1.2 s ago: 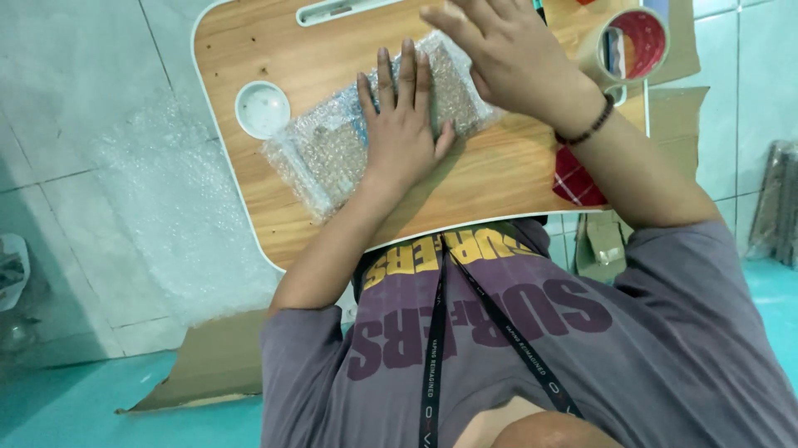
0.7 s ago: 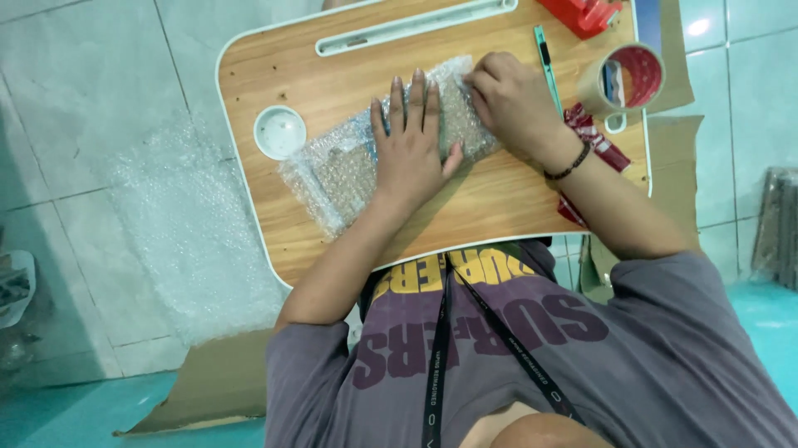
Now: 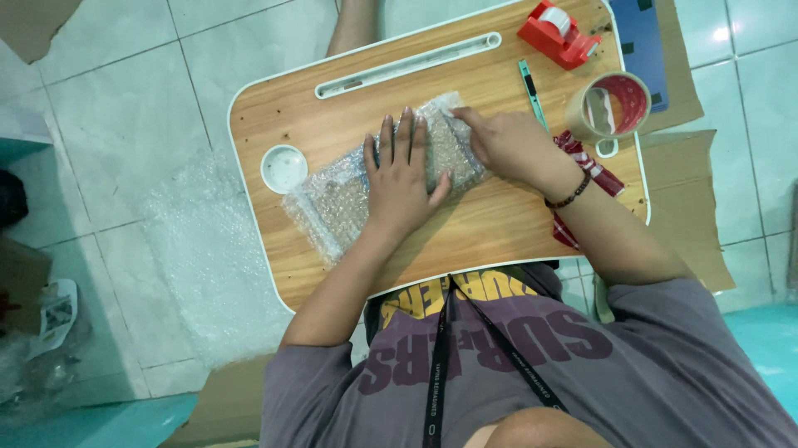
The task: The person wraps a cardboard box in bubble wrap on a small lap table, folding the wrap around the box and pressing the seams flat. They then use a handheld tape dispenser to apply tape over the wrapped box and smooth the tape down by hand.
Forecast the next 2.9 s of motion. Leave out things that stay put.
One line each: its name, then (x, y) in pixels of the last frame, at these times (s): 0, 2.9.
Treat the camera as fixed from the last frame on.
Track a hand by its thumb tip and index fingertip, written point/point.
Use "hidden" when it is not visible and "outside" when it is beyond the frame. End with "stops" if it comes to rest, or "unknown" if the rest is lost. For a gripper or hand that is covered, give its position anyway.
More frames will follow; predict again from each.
red tape dispenser: (557, 35) (380, 80)
left hand: (446, 173)/(422, 121) (466, 178)/(446, 126)
right hand: (476, 137)/(460, 118) (411, 96)/(389, 52)

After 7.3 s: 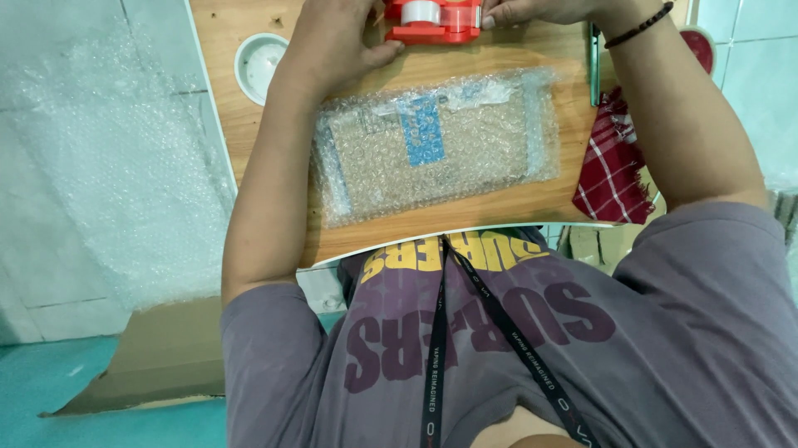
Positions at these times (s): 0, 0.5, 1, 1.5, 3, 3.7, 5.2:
red tape dispenser: (430, 20) (430, 19) (422, 26) hidden (408, 60) stops
left hand: (397, 47)/(382, 10) (395, 45)/(383, 14) (396, 46)/(383, 13) (459, 100)/(458, 73) (476, 138)/(482, 103) (473, 144)/(499, 91) (472, 135)/(494, 105)

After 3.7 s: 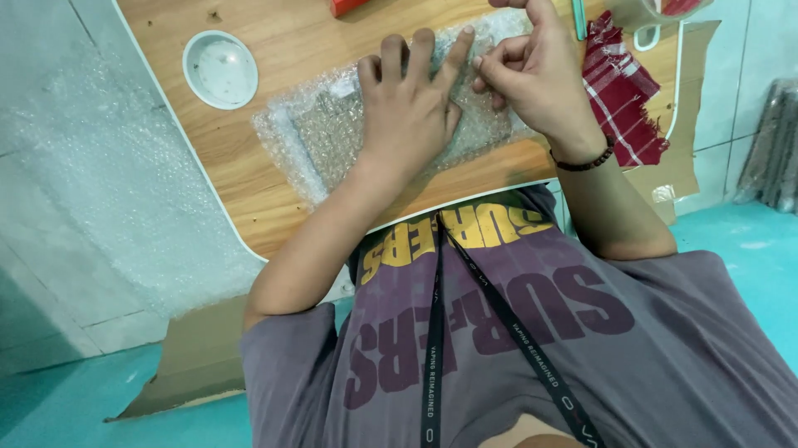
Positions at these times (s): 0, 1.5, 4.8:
red tape dispenser: (349, 6) (349, 6) outside
bubble-wrapped cardboard box: (399, 112) (401, 113) (401, 81)
left hand: (448, 95)/(463, 25) (446, 84)/(461, 44) outside
right hand: (478, 61)/outside (477, 81)/outside unknown

